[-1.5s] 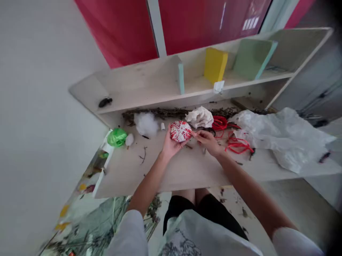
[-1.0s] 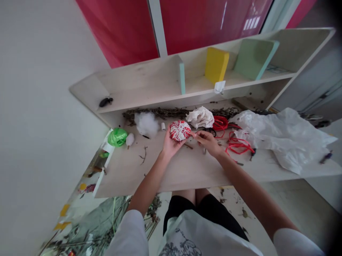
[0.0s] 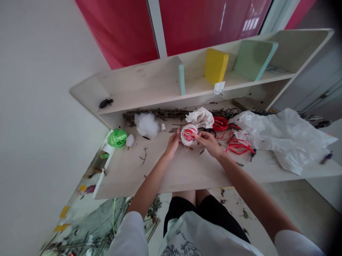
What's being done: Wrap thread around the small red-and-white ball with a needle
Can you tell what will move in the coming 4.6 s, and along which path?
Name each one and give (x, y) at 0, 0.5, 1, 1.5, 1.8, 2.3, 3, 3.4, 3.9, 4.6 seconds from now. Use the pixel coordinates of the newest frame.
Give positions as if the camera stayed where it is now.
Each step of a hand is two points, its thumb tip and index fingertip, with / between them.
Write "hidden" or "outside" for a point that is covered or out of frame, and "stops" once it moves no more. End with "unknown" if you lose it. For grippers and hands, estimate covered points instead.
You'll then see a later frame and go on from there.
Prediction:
red-and-white thread-wrapped ball: (189, 134) (185, 134) (180, 132) (177, 132) (177, 132) (178, 131) (188, 136) (187, 136) (183, 134) (185, 133)
left hand: (180, 129)/(186, 134) (187, 133)/(188, 131) (170, 127)/(180, 127) (169, 127)/(173, 125) (168, 129)/(175, 126) (166, 127)/(180, 126) unknown

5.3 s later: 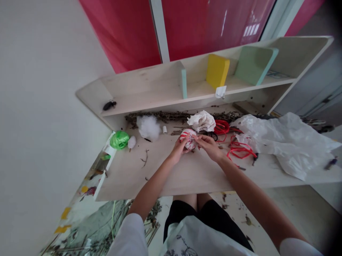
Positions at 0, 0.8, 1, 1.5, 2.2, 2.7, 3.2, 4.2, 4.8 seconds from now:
left hand: (189, 136)/(190, 135) (175, 131)/(185, 131) (177, 131)/(189, 133) (183, 133)/(189, 136) (181, 133)/(188, 133) (179, 131)/(186, 130) (172, 129)/(185, 129) (187, 135)/(187, 136) (176, 131)/(185, 130)

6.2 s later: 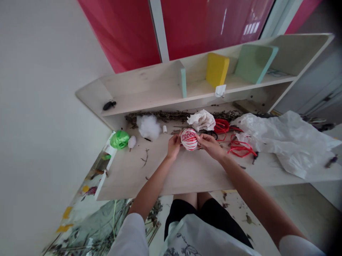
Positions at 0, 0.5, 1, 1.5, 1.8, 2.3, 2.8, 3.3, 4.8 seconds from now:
red-and-white thread-wrapped ball: (189, 139) (189, 139) (186, 136) (186, 136) (191, 136) (189, 137) (185, 135) (183, 134) (180, 134)
left hand: (183, 132)/(185, 138) (188, 135)/(190, 134) (175, 131)/(183, 129) (175, 131)/(186, 131) (181, 131)/(184, 136) (191, 137)/(190, 134) (175, 131)/(186, 130) (172, 131)/(185, 130) (170, 132)/(181, 131)

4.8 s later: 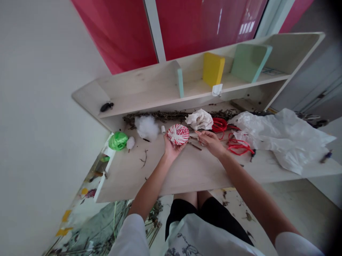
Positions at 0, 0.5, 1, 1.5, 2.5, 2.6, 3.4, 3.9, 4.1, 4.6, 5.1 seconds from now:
red-and-white thread-wrapped ball: (178, 134) (182, 135) (189, 137) (183, 136) (181, 134) (181, 134) (187, 137) (179, 134) (178, 133) (180, 133) (186, 138)
left hand: (168, 132)/(179, 131) (173, 133)/(187, 133) (183, 136)/(183, 135) (176, 131)/(184, 130) (168, 129)/(184, 128) (170, 130)/(186, 129) (180, 131)/(190, 134) (169, 131)/(180, 130) (168, 131)/(181, 130) (169, 131)/(182, 130) (177, 131)/(188, 135)
right hand: (198, 134)/(201, 140) (195, 136)/(197, 142) (197, 135)/(200, 141) (196, 135)/(198, 140) (195, 136)/(197, 141) (194, 137)/(196, 142) (194, 138)/(196, 144) (196, 136)/(198, 141) (195, 136)/(198, 141) stops

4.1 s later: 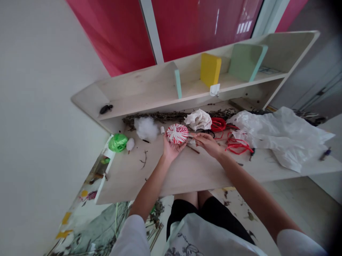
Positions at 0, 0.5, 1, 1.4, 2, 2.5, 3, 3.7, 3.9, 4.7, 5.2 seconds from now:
red-and-white thread-wrapped ball: (177, 134) (179, 134) (185, 138) (188, 138) (186, 139) (184, 137) (184, 135) (185, 136) (184, 137) (178, 134) (178, 133)
left hand: (167, 132)/(180, 130) (168, 132)/(181, 130) (176, 132)/(187, 135) (181, 133)/(186, 138) (181, 136)/(186, 133) (174, 133)/(182, 133) (173, 131)/(182, 130) (186, 137)/(185, 132) (181, 134)/(185, 132) (168, 130)/(178, 128) (167, 129)/(178, 128)

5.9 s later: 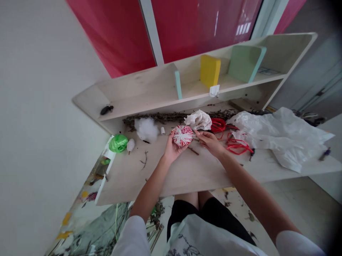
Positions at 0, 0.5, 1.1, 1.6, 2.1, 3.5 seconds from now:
left hand: (175, 133)/(181, 130) (175, 133)/(182, 132) (173, 132)/(186, 133) (181, 134)/(183, 137) (185, 135)/(187, 135) (172, 132)/(186, 133)
right hand: (197, 134)/(200, 139) (197, 134)/(200, 139) (195, 137)/(198, 142) (199, 135)/(201, 140) (196, 137)/(199, 142) (200, 132)/(198, 132)

